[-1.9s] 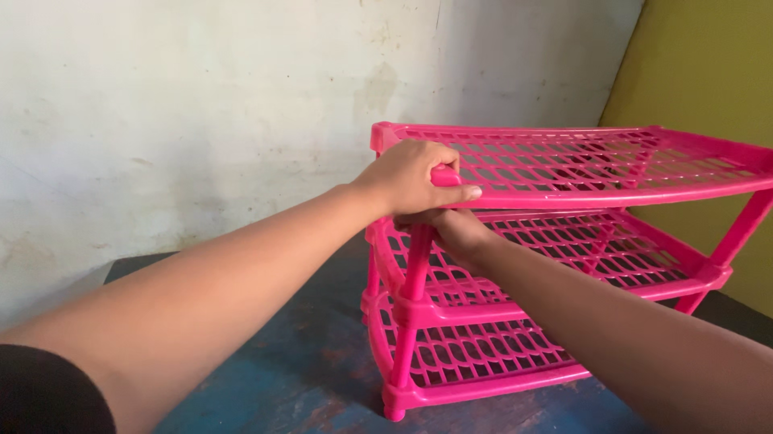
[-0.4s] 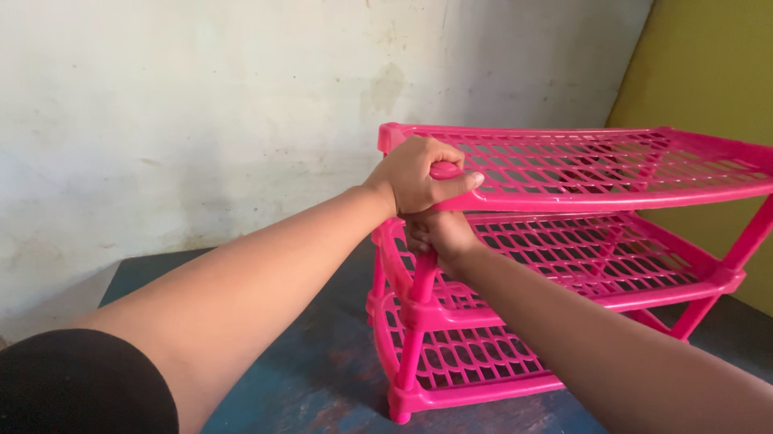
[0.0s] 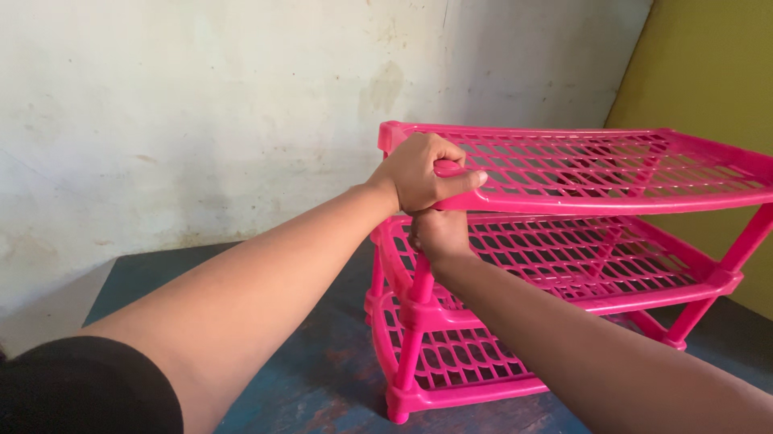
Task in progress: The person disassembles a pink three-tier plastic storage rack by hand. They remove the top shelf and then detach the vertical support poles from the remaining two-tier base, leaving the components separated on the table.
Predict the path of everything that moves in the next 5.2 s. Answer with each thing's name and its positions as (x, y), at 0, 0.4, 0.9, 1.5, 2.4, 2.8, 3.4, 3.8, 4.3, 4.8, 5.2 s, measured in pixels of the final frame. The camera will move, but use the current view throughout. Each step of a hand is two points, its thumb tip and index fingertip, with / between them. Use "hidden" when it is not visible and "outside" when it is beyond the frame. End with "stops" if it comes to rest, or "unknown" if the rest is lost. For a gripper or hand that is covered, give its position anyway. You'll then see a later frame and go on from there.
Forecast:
left hand: (484, 180)/(436, 176) (481, 178)/(455, 178) (483, 176)/(462, 181) (484, 190)/(449, 183) (485, 180)/(457, 175) (482, 177)/(457, 179) (482, 185)/(459, 175) (483, 200)/(452, 177) (490, 187)/(460, 179) (489, 195)/(454, 179) (488, 206)/(459, 170)
right hand: (416, 203)/(420, 206) (409, 215)/(412, 213) (419, 197)/(419, 207) (408, 215)/(412, 221) (413, 200)/(421, 219) (416, 198)/(416, 208) (410, 207)/(411, 211) (410, 195)/(408, 202) (416, 192)/(420, 194) (417, 217)/(426, 220) (415, 204)/(424, 214)

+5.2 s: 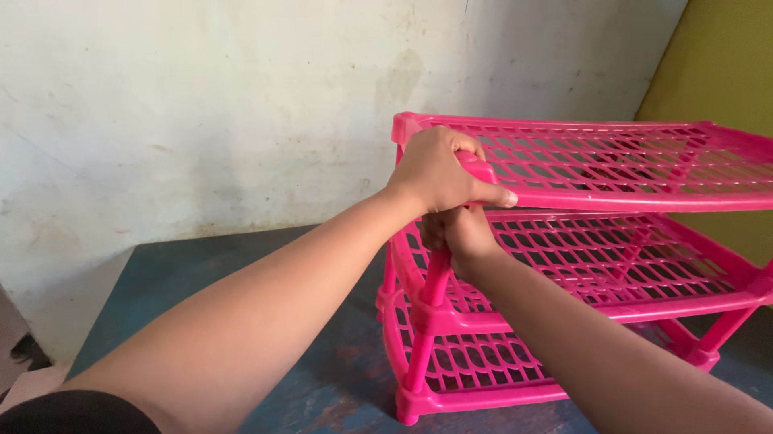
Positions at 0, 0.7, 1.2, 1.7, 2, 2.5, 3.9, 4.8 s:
left hand: (508, 205)/(477, 166) (490, 218)/(462, 173) (506, 208)/(468, 177) (512, 207)/(473, 172) (512, 199)/(468, 174) (511, 193)/(476, 156) (429, 185)/(468, 222) (464, 222)/(467, 145)
right hand: (429, 201)/(439, 212) (429, 213)/(427, 214) (430, 212)/(442, 218) (434, 193)/(432, 205) (427, 206)/(433, 217) (430, 195)/(436, 211) (454, 208)/(447, 144) (440, 263)/(448, 245)

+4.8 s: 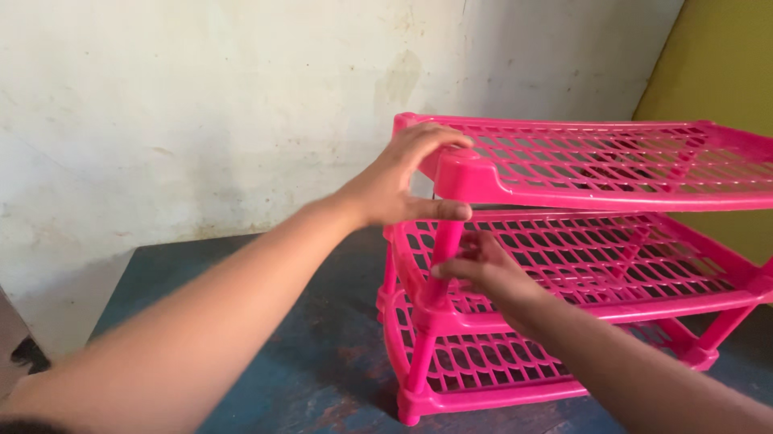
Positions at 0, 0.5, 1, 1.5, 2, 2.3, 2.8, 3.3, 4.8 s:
pink three-tier plastic rack: (577, 259) (580, 258) (577, 258) (579, 258) (579, 258) (578, 260) (578, 258) (580, 258) (565, 285)
left hand: (463, 221)/(466, 145) (490, 169)/(451, 159) (495, 149)/(442, 160) (508, 188)/(464, 169) (513, 151)/(480, 162) (515, 153)/(484, 156) (517, 153)/(482, 158) (519, 151)/(481, 155) (584, 168)/(532, 149)
right hand: (439, 262)/(448, 244) (421, 206)/(426, 208) (426, 190)/(433, 189) (425, 198)/(433, 203) (428, 195)/(432, 209) (432, 195)/(432, 206) (431, 198)/(439, 212) (421, 211)/(427, 231) (461, 254)/(472, 277)

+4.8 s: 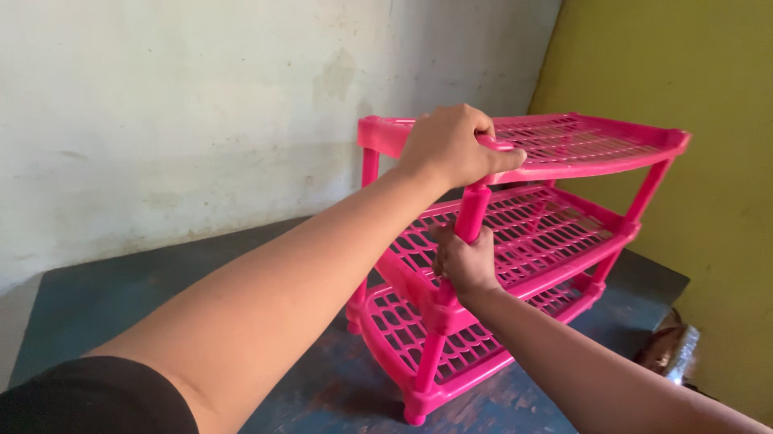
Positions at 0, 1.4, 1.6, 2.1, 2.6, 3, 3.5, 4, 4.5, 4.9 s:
pink three-tier plastic rack: (513, 241) (493, 277) (488, 276) (485, 265) (467, 253) (447, 251) (451, 249) (453, 242) (458, 246) (437, 274)
left hand: (523, 159)/(485, 146) (408, 195)/(397, 160) (404, 177)/(399, 160) (400, 178)/(397, 159) (372, 176)/(373, 148) (367, 171)/(365, 146) (381, 189)/(387, 155) (391, 205)/(371, 157) (353, 140)/(371, 152) (339, 165)/(377, 191)
right hand: (434, 229)/(445, 245) (383, 270)/(400, 237) (378, 262)/(397, 230) (368, 230)/(395, 203) (359, 225)/(373, 199) (350, 214)/(360, 197) (341, 182)/(336, 191) (343, 182)/(346, 194) (345, 192)/(350, 183) (352, 213)/(354, 178)

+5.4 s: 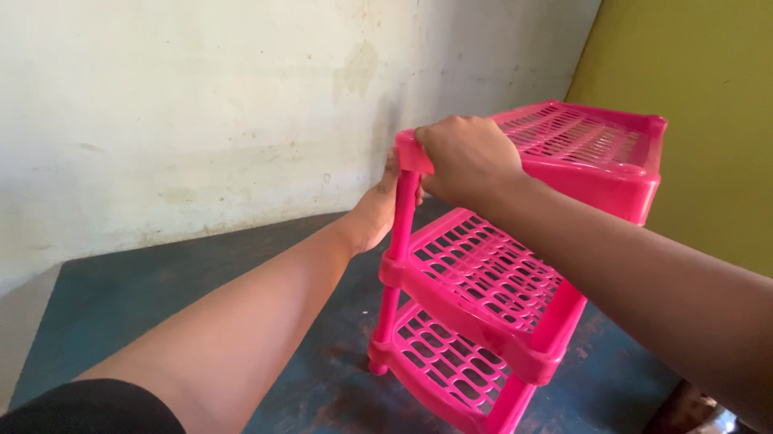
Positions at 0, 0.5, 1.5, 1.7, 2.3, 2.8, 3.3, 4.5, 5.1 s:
pink three-tier plastic rack: (501, 259) (506, 268) (477, 268) (467, 273) (455, 273) (420, 264) (388, 255) (362, 258) (371, 234)
left hand: (389, 150)/(423, 184) (390, 155)/(427, 188) (380, 151)/(416, 187) (375, 154)/(413, 188) (377, 158)/(416, 191) (380, 161)/(419, 182) (375, 164)/(412, 167) (337, 145)/(351, 144) (356, 147)/(350, 138)
right hand: (424, 186)/(429, 156) (423, 176)/(427, 152) (431, 183)/(407, 137) (413, 186)/(399, 135) (415, 183)/(400, 135) (393, 184)/(382, 140) (369, 187)/(356, 136) (342, 196)/(356, 184) (344, 190)/(349, 190)

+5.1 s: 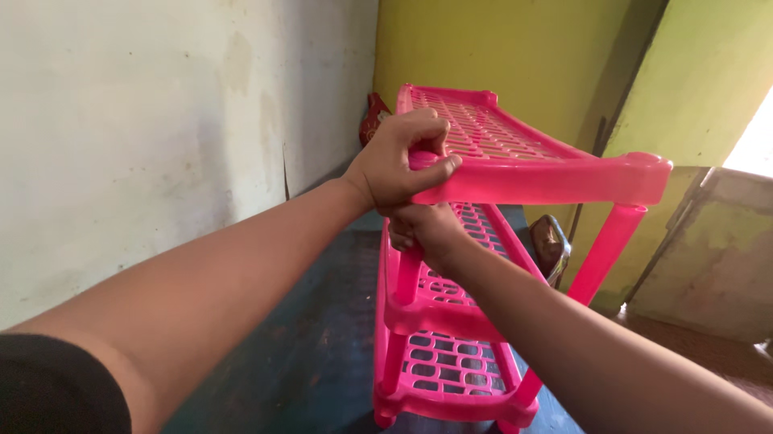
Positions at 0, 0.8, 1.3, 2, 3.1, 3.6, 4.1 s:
pink three-tier plastic rack: (477, 247) (463, 264) (466, 249) stops
right hand: (386, 211)/(391, 208) (383, 208)/(389, 211) (384, 211)/(400, 219) (376, 201)/(389, 196) (380, 196)/(389, 199) (384, 199)/(410, 212) (392, 198)/(394, 194)

